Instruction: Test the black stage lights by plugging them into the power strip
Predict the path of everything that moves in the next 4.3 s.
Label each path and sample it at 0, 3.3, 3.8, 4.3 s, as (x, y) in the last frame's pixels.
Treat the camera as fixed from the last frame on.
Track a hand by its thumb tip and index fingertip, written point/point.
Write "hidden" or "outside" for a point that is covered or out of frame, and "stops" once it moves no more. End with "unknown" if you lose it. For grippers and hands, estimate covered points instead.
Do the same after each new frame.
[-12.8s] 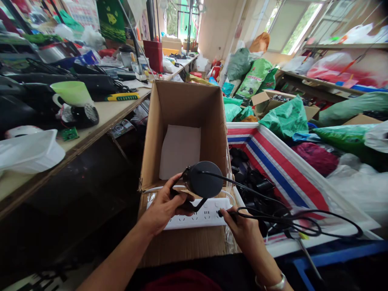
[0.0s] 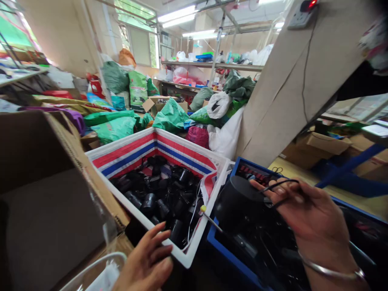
black stage light with cord: hidden hidden (273, 194) (254, 240)
right hand: (298, 180)/(297, 194) (242, 173)/(252, 175) (271, 200)/(290, 189) (280, 280)/(266, 199)

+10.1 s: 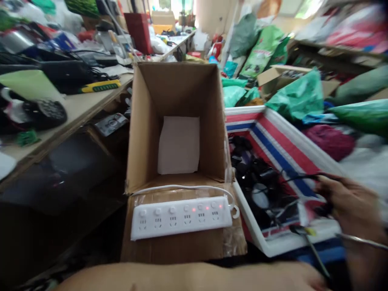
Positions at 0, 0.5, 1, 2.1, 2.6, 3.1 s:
black stage light with cord: hidden hidden (246, 242) (189, 205) (186, 207) (185, 194)

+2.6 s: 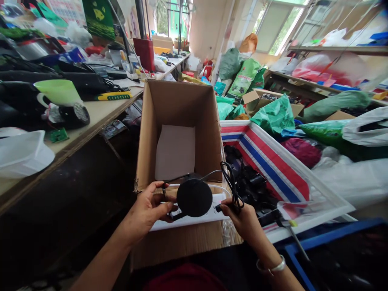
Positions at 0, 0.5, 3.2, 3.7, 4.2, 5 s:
black stage light with cord: (194, 196) (192, 186) (205, 192) (195, 184) (214, 202) (216, 204)
left hand: (176, 202)/(168, 187) (177, 196)/(166, 186) (185, 209)/(181, 190) (184, 204)/(185, 190) (190, 220)/(198, 203) (217, 215)/(226, 200)

